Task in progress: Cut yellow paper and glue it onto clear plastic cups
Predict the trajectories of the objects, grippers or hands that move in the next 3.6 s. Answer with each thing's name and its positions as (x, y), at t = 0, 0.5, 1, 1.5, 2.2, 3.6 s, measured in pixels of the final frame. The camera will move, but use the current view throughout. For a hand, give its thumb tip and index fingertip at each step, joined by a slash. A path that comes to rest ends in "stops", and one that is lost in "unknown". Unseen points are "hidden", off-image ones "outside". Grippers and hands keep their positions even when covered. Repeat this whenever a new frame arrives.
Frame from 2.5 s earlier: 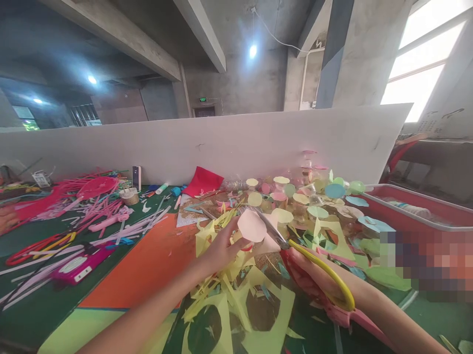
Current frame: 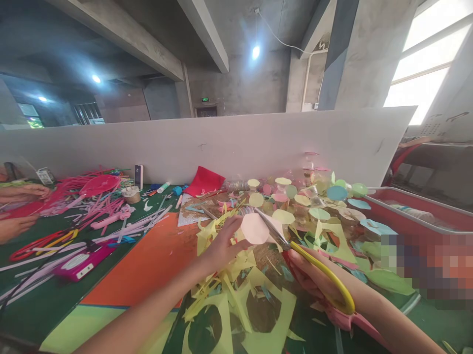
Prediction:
scissors with red and yellow handles: (297, 255) (292, 260) (289, 268) (285, 276) stops
clear plastic cup with pink paper disc: (253, 230) (240, 219) (238, 223) (264, 247) (269, 254) (271, 245)
left hand: (251, 240)/(254, 223) (240, 218)/(246, 214) (231, 212)/(238, 203) (261, 242)/(268, 224) (268, 250)/(273, 244) (271, 256)/(268, 228)
right hand: (289, 251)/(302, 273) (281, 256)/(288, 274) unknown

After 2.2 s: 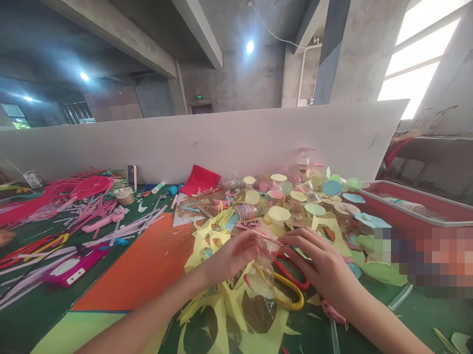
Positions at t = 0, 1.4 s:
clear plastic cup with pink paper disc: (264, 252) (266, 242)
left hand: (262, 248)/(269, 241) (266, 254)/(263, 225)

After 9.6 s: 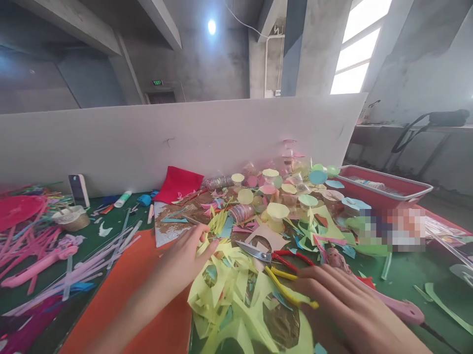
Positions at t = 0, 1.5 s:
left hand: (215, 241)/(209, 238) outside
right hand: (298, 299)/(291, 304) (273, 266)/(272, 266)

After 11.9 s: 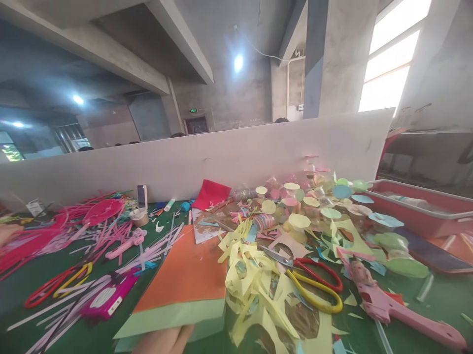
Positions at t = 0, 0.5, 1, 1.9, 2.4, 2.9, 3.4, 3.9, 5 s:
large yellow paper sheet: hidden (261, 265) (257, 260) (252, 214) (251, 219) (260, 226) (260, 231) (256, 217) (260, 216)

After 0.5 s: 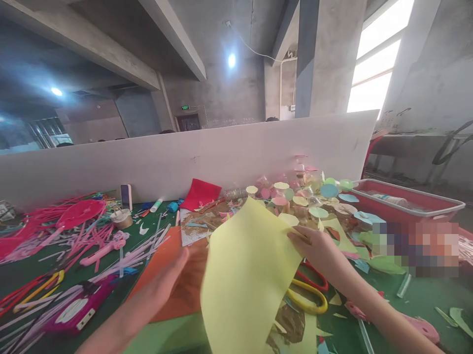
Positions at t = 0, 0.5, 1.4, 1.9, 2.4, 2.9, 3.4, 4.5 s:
large yellow paper sheet: (248, 270) (243, 265) (240, 216) (239, 222) (248, 229) (247, 235) (244, 220) (248, 219)
right hand: (291, 235)/(288, 244) (302, 234)/(289, 226) (276, 232)/(280, 244) (261, 250)/(262, 250) (271, 233)/(281, 247) (266, 237)/(264, 246) (271, 232)/(273, 244) (271, 237)/(266, 224)

